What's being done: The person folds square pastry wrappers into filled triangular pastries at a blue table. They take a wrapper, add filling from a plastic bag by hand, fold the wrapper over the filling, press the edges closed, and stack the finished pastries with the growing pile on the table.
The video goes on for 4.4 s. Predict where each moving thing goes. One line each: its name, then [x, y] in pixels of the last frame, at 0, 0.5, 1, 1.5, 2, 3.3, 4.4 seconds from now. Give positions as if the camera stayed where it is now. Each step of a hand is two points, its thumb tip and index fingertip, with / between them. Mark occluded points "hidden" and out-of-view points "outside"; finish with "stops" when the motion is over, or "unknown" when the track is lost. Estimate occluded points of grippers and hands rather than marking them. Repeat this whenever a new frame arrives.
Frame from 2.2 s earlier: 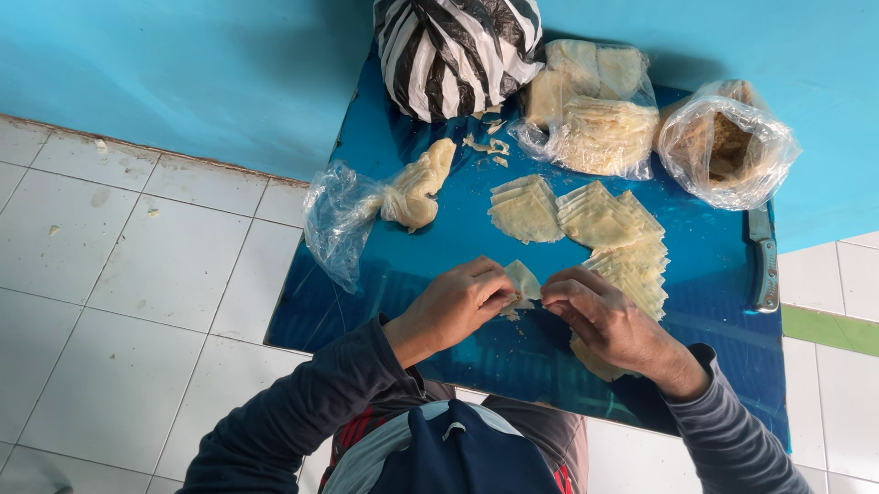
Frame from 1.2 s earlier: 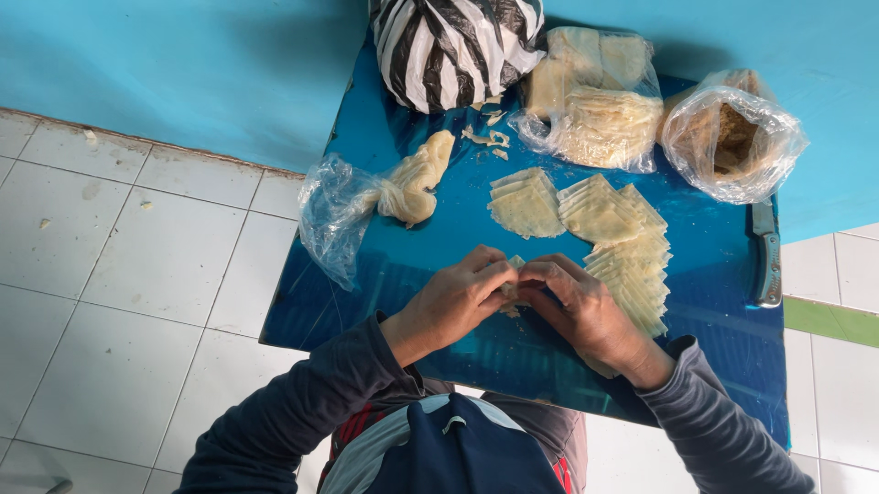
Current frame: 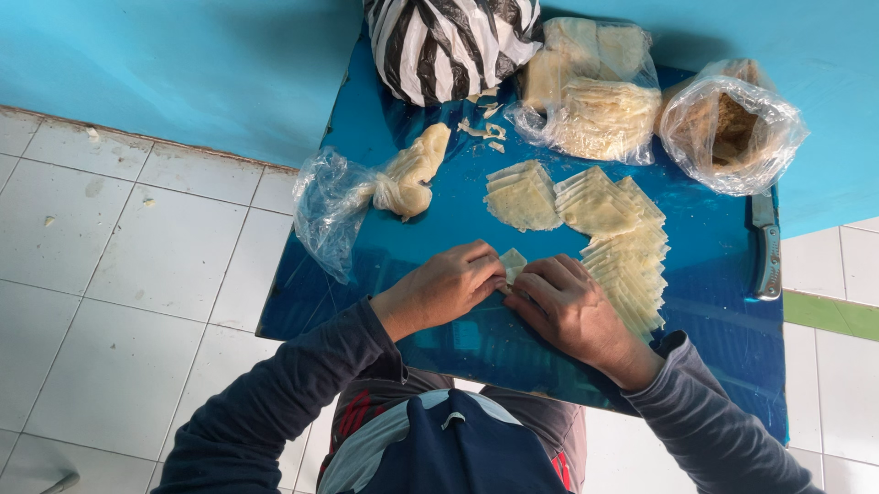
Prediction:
left hand: [503, 289]/[501, 277] [504, 282]/[498, 274] [507, 273]/[499, 264] [508, 288]/[507, 277] [508, 289]/[507, 277] [511, 270]/[502, 259] [510, 263]/[488, 256]
right hand: [508, 306]/[515, 284] [520, 288]/[523, 275] [519, 291]/[517, 274] [534, 296]/[527, 272] [524, 289]/[519, 275] [516, 289]/[517, 271] [520, 276]/[522, 259]

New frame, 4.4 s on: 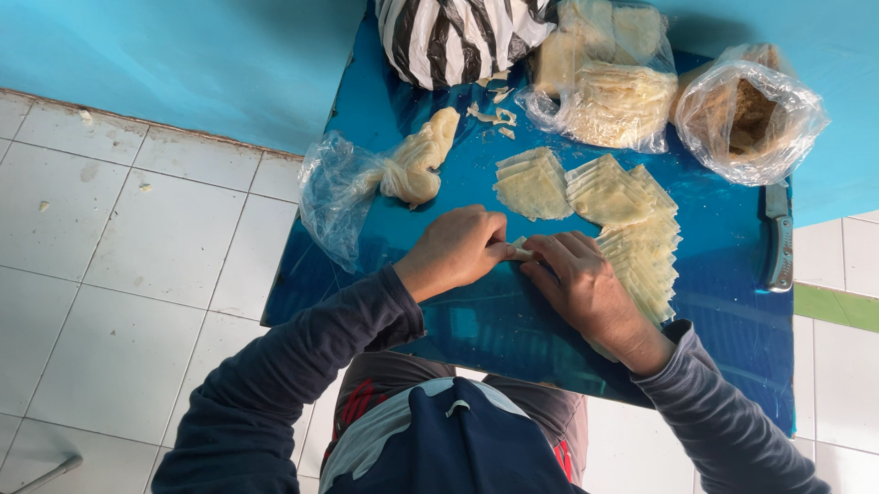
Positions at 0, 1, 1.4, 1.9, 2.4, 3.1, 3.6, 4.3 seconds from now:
thin pastry wrapper: [522, 250] [520, 230] [529, 235] [523, 425] hidden hidden hidden hidden
thin pastry wrapper: [534, 189] [534, 189] [534, 189] [534, 189] [534, 189] [534, 189] [527, 187] [528, 258]
left hand: [516, 253]/[494, 246] [511, 242]/[512, 223] [523, 243]/[518, 229] [523, 216]/[514, 208] [504, 205]/[496, 197] [501, 210]/[497, 186] [493, 205]/[496, 186] [511, 231]/[513, 223]
right hand: [527, 267]/[529, 250] [534, 255]/[530, 213] [534, 248]/[539, 226] [533, 443]/[531, 409] [512, 355]/[512, 345] [559, 249]/[558, 222] [534, 198]/[537, 193] [549, 291]/[544, 273]

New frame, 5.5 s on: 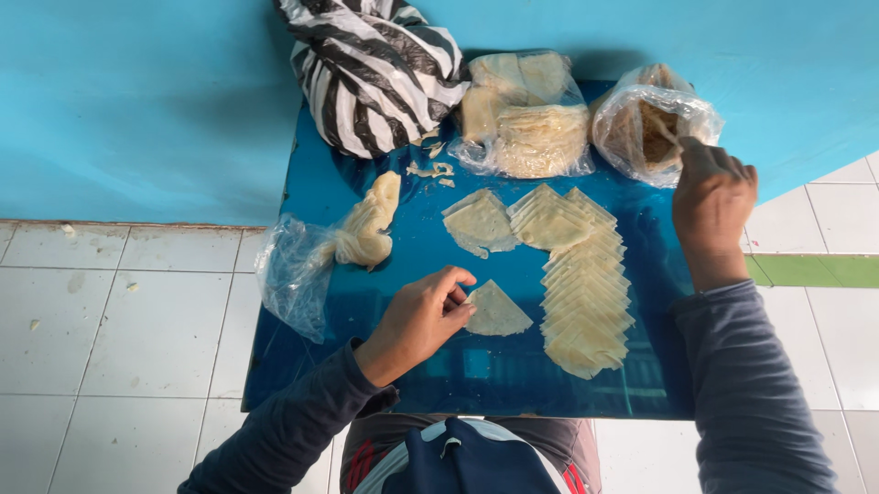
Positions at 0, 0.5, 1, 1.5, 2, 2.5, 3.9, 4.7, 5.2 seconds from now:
small clear plastic spoon: [673, 139] [668, 154] [683, 160] [682, 161] [669, 163] [663, 170] hidden [705, 153] hidden
right hand: [689, 154]/[683, 145] [686, 167]/[679, 163] [715, 163]/[705, 157] [707, 161]/[700, 154] [692, 156]/[683, 149] [706, 192]/[694, 184] [568, 328]/[548, 314] [742, 171]/[732, 163] [543, 337]/[528, 311]

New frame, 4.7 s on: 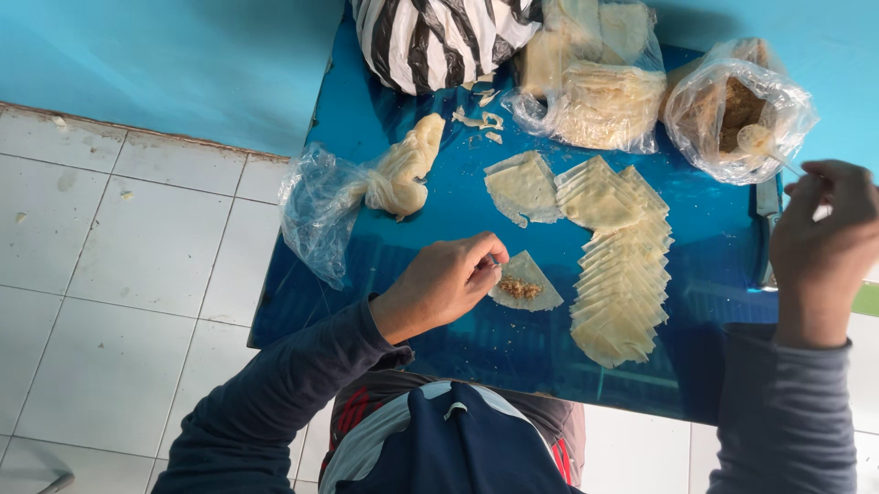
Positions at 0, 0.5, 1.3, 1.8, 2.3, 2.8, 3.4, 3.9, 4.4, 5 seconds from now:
thin pastry wrapper: [523, 285] [523, 286] [524, 284] [524, 283] [523, 281] [525, 274] [524, 269] [524, 271] [521, 269] [520, 261]
left hand: [500, 269]/[498, 259] [500, 274]/[505, 260] [515, 294]/[517, 273] [516, 296]/[518, 275] [511, 304]/[515, 291] [509, 317]/[518, 291] [520, 296]/[516, 284] [517, 281]/[513, 269] [512, 301]/[511, 276] [520, 277]/[511, 259]
right hand: [812, 178]/[801, 168] [559, 318]/[549, 289] [543, 299]/[533, 280] [532, 300]/[531, 283] [530, 306]/[530, 287] [533, 315]/[526, 290] [535, 292]/[533, 277] [532, 286]/[531, 269] stops

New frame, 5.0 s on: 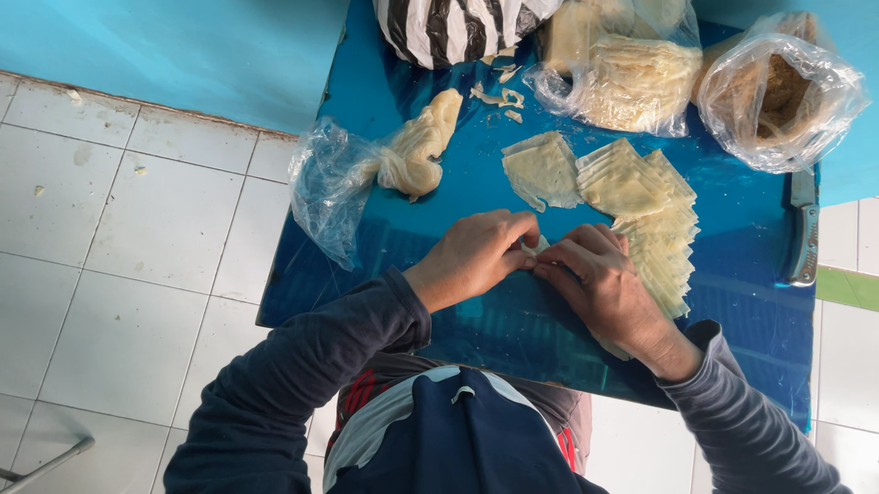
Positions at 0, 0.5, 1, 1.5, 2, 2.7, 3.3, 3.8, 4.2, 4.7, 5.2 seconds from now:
thin pastry wrapper: [534, 248] [535, 242] [533, 242] [542, 228] [561, 234] hidden hidden hidden hidden hidden hidden
torn thin pastry wrapper: [543, 172] [543, 172] [543, 172] [543, 172] [543, 172] [543, 172] [543, 172] [538, 164] [538, 174] [546, 162] [627, 176]
left hand: [533, 265]/[525, 246] [536, 251]/[531, 236] [525, 242]/[521, 235] [520, 236]/[530, 217] [548, 242]/[551, 209] [547, 238]/[546, 214] [494, 192]/[489, 169] [499, 193]/[502, 175] [498, 201]/[499, 182] [494, 200]/[500, 181] [522, 216]/[532, 204]
right hand: [539, 273]/[541, 258] [541, 264]/[544, 249] [548, 266]/[543, 236] [537, 257]/[547, 205] [569, 248]/[576, 229] [483, 322]/[484, 300] [550, 435]/[533, 419] [523, 205]/[528, 183] [550, 203]/[554, 177] [559, 162]/[560, 159] [636, 160]/[633, 153]

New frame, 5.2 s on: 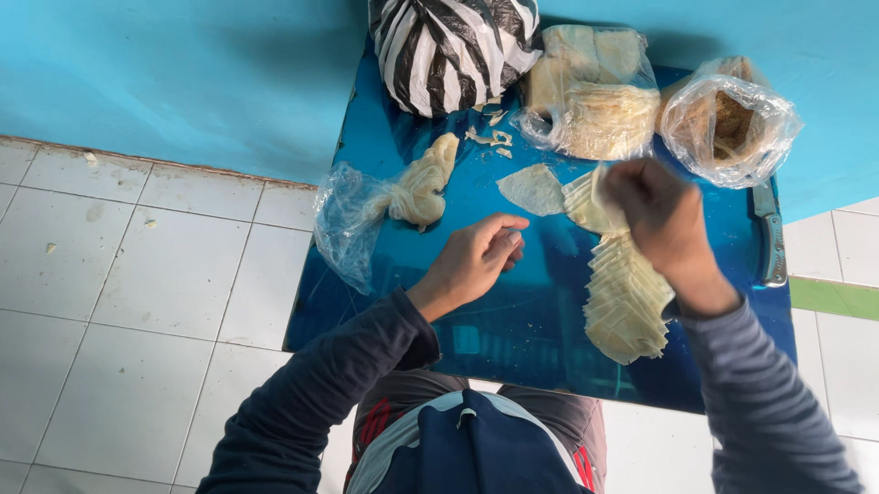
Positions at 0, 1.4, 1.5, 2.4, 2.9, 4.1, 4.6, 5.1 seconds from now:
torn thin pastry wrapper: [608, 196] [534, 277] stops
small clear plastic spoon: hidden [730, 133] [722, 139] [744, 136] [726, 128] [728, 164] [741, 168] [584, 262]
left hand: [519, 238]/[527, 228] [504, 272]/[499, 267] [503, 271]/[499, 267] [504, 273]/[500, 269] [504, 272]/[499, 268] [498, 271]/[494, 266] [500, 270]/[496, 266] [506, 269]/[498, 263]
right hand: [616, 183]/[613, 178] [745, 142]/[739, 134] [737, 152]/[721, 147] [763, 159]/[749, 155] [747, 145]/[737, 141] [760, 158]/[749, 154] [787, 171]/[778, 157] [632, 275]/[619, 264]

